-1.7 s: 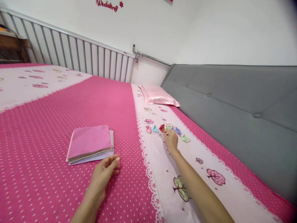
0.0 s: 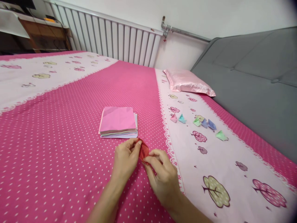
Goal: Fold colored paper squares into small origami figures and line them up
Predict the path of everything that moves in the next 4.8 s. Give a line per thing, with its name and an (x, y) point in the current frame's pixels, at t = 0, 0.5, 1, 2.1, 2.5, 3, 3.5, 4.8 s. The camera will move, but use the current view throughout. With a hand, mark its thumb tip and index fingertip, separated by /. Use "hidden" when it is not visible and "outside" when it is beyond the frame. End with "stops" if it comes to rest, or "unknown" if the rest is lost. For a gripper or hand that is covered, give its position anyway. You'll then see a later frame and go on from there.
red origami figure: (143, 151) (145, 152) (145, 152) (148, 150) (147, 150) (146, 152) (148, 149) (151, 148)
left hand: (143, 142)/(145, 142) (148, 145)/(146, 144) (149, 142)/(147, 146) (148, 144)/(147, 143) (148, 147)/(147, 143) (145, 152)/(145, 144) (147, 151)/(146, 143) (154, 157)/(152, 146)
right hand: (150, 161)/(143, 160) (149, 160)/(143, 159) (151, 161)/(144, 160) (150, 157)/(147, 151) (151, 157)/(148, 153) (152, 159)/(147, 154) (151, 157)/(149, 151) (157, 151)/(153, 149)

